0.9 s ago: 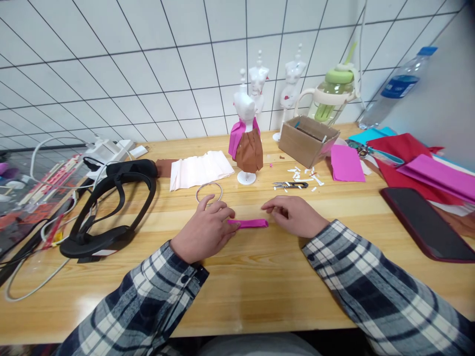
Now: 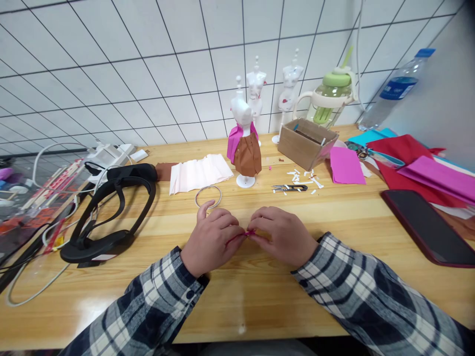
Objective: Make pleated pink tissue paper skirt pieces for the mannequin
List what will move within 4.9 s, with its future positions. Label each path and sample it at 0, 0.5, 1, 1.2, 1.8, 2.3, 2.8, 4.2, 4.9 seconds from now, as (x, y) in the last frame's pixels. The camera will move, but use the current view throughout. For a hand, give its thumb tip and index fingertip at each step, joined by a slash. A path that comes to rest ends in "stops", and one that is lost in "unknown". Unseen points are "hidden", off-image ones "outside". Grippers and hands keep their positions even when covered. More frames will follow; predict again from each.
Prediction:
folded pink tissue paper strip: (243, 235) (242, 234) (233, 231) (233, 231) (234, 232) (238, 218) (239, 216) (242, 218) (244, 220)
small black thread snips: (291, 187) (291, 187) (292, 188) (299, 175) (275, 196) (278, 188) (248, 221) stops
left hand: (244, 232)/(243, 235) (243, 232)/(246, 234) (241, 229)/(244, 231) (241, 229)/(244, 231) (242, 231)/(246, 233) (238, 220)/(237, 223) (242, 218)/(239, 223) (244, 221)/(242, 222) (246, 223)/(245, 224)
right hand: (251, 234)/(249, 230) (254, 229)/(252, 225) (296, 188)/(297, 187) (302, 181)/(301, 178) (278, 199)/(270, 196) (284, 195)/(276, 188) (250, 225)/(251, 238) stops

